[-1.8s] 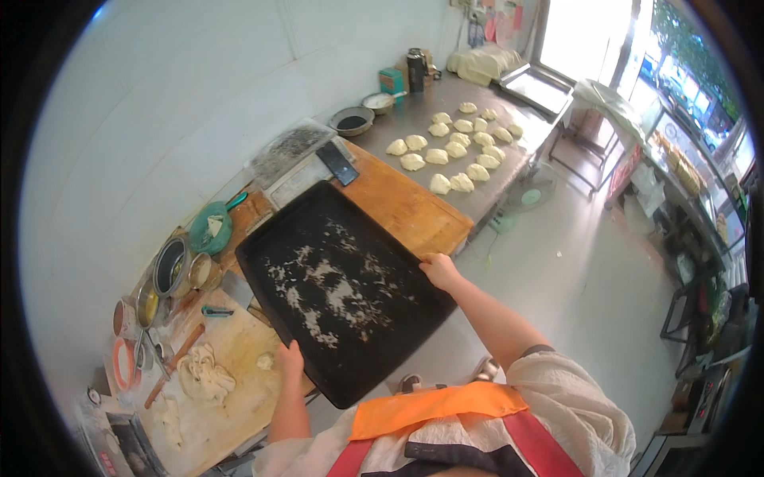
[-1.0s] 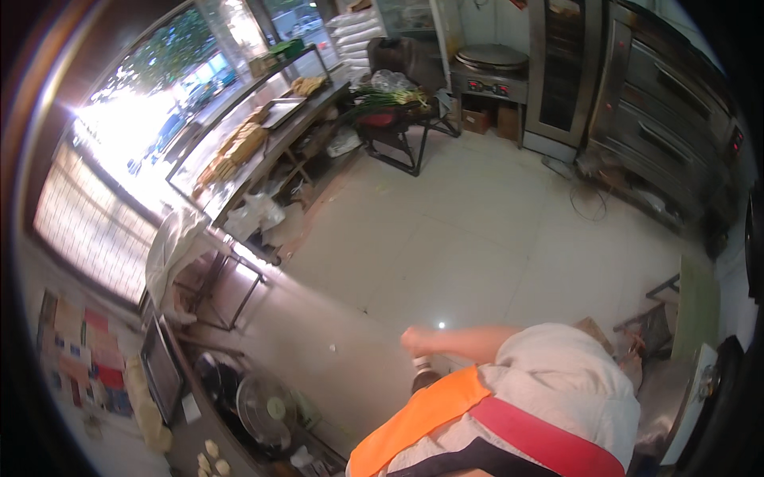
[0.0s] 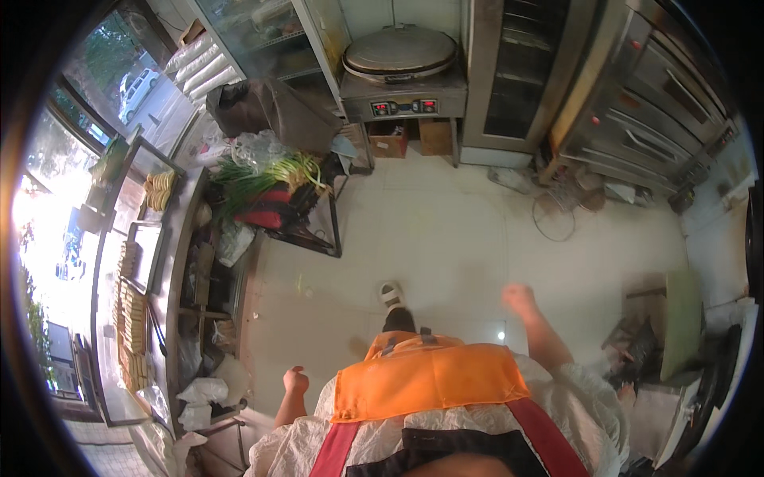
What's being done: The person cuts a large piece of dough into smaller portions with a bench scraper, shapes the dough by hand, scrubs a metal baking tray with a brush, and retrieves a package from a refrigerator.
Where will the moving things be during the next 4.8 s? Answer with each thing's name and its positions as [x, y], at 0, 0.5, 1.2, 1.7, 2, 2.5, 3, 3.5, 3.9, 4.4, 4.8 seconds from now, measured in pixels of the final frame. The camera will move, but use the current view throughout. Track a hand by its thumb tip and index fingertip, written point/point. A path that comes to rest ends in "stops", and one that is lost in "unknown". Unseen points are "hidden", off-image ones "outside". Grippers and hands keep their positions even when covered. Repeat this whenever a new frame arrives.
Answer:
black folding recliner chair: [281, 143] [281, 143] [275, 139] [266, 209] [260, 214] stops
round metal griddle lid: [400, 51] [400, 51] [398, 51] [380, 3] [386, 23] [369, 41] [369, 41] [369, 41] [369, 41] hidden hidden
glass refrigerator door: [265, 42] [265, 42] [265, 42] [265, 42] [265, 42] [265, 42] [265, 42] [265, 42] [252, 12] [321, 31] [300, 29]
left hand: [307, 371]/[301, 366] [280, 139]/[265, 140] [271, 135]/[259, 136] [218, 268]/[206, 269] [172, 281]/[162, 291] [247, 119]/[249, 119] [213, 103]/[212, 104] [223, 60]/[221, 55] [226, 59]/[229, 54] [207, 68]/[214, 59] [222, 36]/[230, 23]
right hand: [506, 297]/[504, 297] [488, 272]/[490, 275] [406, 95]/[403, 96] outside [400, 36]/[401, 35] [378, 86]/[382, 89] [312, 102]/[313, 104] [285, 106]/[286, 109] [266, 111]/[268, 113] [261, 149]/[263, 152] [268, 161]/[269, 164]

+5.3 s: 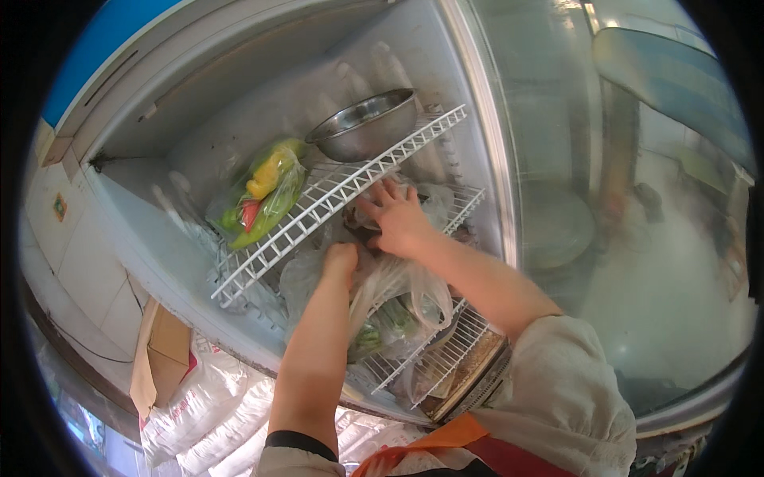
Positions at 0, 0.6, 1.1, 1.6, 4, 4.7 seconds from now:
dark rectangular food package: [364, 227] [371, 217] [371, 213] [423, 345] [668, 127] [742, 189]
left hand: [358, 242]/[356, 245] [351, 233]/[352, 243] [340, 204]/[350, 204] [364, 372]/[388, 354] [641, 126]/[641, 124] [735, 187]/[736, 193]
right hand: [378, 229]/[370, 198] [395, 212]/[400, 208] [385, 185]/[392, 189] [498, 334]/[490, 336] [621, 434]/[616, 437] [733, 313]/[731, 319]

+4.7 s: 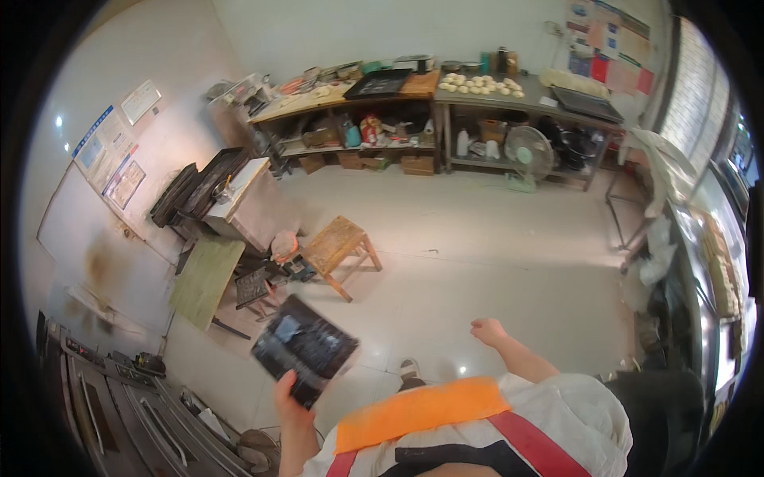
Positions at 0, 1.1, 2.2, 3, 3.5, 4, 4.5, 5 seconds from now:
dark rectangular food package: [304, 349] [411, 124] [425, 83] stops
teal utility knife: hidden [351, 83] [351, 83] [384, 71] [436, 81] [430, 70] [423, 78] [440, 80]
left hand: [296, 375]/[303, 356] [401, 108]/[405, 111] [348, 92]/[345, 95] [376, 78]/[377, 78] [418, 86]/[418, 83] [428, 91]/[427, 86] stops
right hand: [477, 344]/[477, 338] [422, 108]/[418, 114] [438, 89]/[442, 91] [402, 75]/[404, 68] [437, 88]/[438, 91] [437, 76]/[435, 75] [430, 83]/[425, 83] [447, 85]/[442, 82]

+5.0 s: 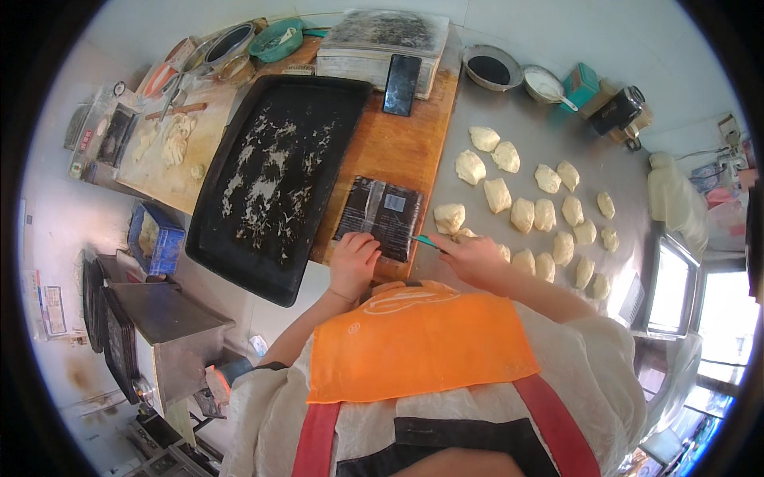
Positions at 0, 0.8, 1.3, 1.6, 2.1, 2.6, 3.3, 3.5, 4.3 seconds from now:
dark rectangular food package: [380, 217] [378, 217] [411, 227] [410, 226] [399, 227] [400, 220] [398, 222] [394, 218] [391, 214]
teal utility knife: [427, 242] [376, 225] [464, 256] [465, 268] [430, 226] [411, 228] [421, 164] [429, 149] [429, 149]
clear plastic wrapper: hidden hidden hidden hidden hidden hidden [346, 195] [339, 193] [394, 186]
left hand: [378, 253]/[376, 245] [381, 253]/[380, 245] [392, 216]/[380, 207] [411, 220]/[393, 214] [397, 209]/[392, 217] [393, 207]/[389, 214] [337, 200]/[333, 209] [335, 198]/[332, 208] [364, 246]/[358, 185]
right hand: [443, 259]/[431, 235] [409, 243]/[392, 221] [473, 272]/[473, 252] [474, 283]/[479, 270] [428, 244]/[430, 214] [412, 242]/[413, 208] [424, 190]/[433, 174] [426, 197]/[430, 199] [401, 172]/[397, 173]

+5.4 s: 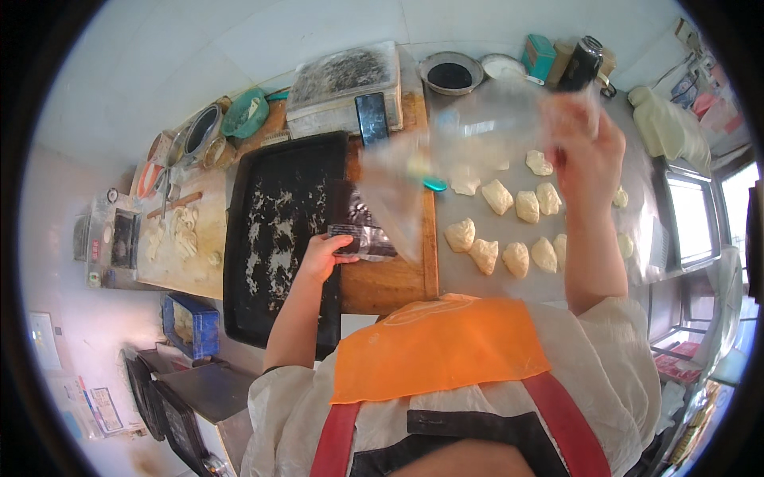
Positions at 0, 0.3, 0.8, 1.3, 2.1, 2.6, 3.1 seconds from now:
dark rectangular food package: [362, 223] [376, 231] stops
clear plastic wrapper: [466, 143] [408, 127] [216, 244] hidden hidden hidden hidden
dough piece: [483, 255] [483, 255] [483, 255] [483, 255] [483, 269] [635, 217] [637, 214]
dough piece: [516, 259] [516, 259] [516, 259] [516, 259] [516, 259] [516, 259] [526, 244]
left hand: [346, 236]/[351, 236] [340, 238]/[324, 228] [215, 227]/[206, 220] [305, 225]/[286, 192] [462, 248]/[474, 249] [467, 252]/[454, 223] [471, 247]/[469, 226]
right hand: [547, 121]/[543, 114] [455, 115]/[446, 112] [353, 241]/[341, 202] [476, 293]/[480, 297] [485, 275]/[482, 249] [627, 224]/[641, 212] [532, 247]/[527, 226]

